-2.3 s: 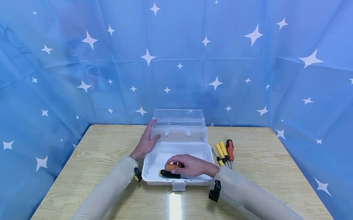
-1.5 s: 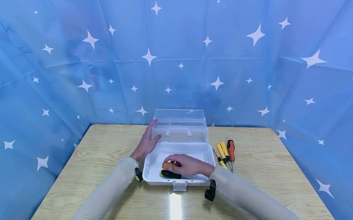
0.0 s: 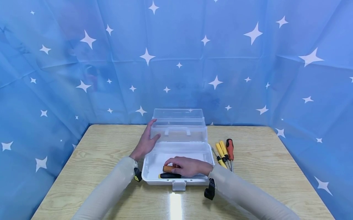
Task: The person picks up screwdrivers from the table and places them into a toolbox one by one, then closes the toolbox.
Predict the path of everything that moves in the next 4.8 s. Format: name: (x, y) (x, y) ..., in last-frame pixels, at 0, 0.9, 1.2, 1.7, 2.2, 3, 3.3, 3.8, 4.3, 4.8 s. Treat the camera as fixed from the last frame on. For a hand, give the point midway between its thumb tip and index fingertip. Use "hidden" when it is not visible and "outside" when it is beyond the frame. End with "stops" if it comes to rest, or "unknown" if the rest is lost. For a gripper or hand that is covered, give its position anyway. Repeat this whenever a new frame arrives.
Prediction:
orange-handled screwdriver with black shaft: (172, 169) (172, 172) (172, 172) (178, 174) stops
right hand: (172, 169) (173, 170) (173, 170) (173, 169) (175, 169) (179, 165) (180, 164) (184, 158) (191, 152) (199, 147)

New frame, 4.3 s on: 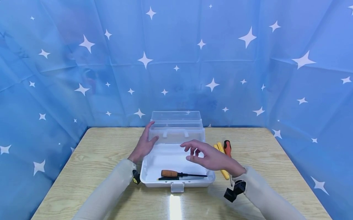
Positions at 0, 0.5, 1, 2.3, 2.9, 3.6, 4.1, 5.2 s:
right hand: (189, 153) (196, 148) (209, 138) (230, 131) (233, 134) (235, 138) (233, 141) (231, 143)

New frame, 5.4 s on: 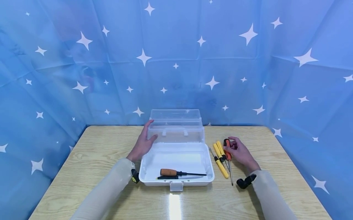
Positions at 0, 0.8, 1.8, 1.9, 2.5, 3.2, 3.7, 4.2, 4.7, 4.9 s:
red-and-black-handled screwdriver: (228, 154) (230, 153) (233, 150) (233, 150) (233, 149) (235, 148) (236, 146) (236, 142) stops
right hand: (231, 142) (232, 141) (235, 138) (235, 138) (235, 137) (236, 136) (237, 134) (236, 131) stops

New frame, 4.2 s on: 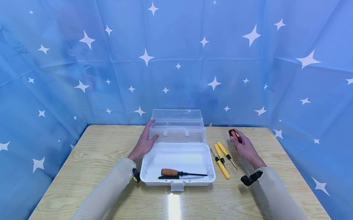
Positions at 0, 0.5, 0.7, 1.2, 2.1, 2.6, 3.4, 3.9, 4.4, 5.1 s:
red-and-black-handled screwdriver: (237, 143) (237, 141) (237, 141) (236, 139) (227, 135) (219, 135) (209, 135) (205, 137) (200, 139) (193, 142)
right hand: (237, 132) (236, 132) (237, 131) (236, 131) (226, 128) (217, 129) (207, 131) (203, 134) (197, 136) (190, 140)

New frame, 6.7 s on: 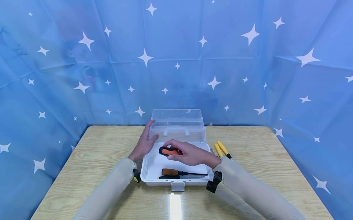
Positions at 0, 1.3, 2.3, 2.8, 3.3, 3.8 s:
red-and-black-handled screwdriver: (173, 152) (163, 167) (166, 170) stops
right hand: (169, 153) (159, 168) (162, 172) stops

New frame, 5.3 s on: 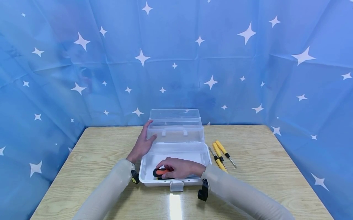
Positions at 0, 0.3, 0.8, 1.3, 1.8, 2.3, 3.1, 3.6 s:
right hand: (163, 174) (164, 174) (165, 173) (165, 172) (167, 170) (173, 171) (189, 159) (201, 148)

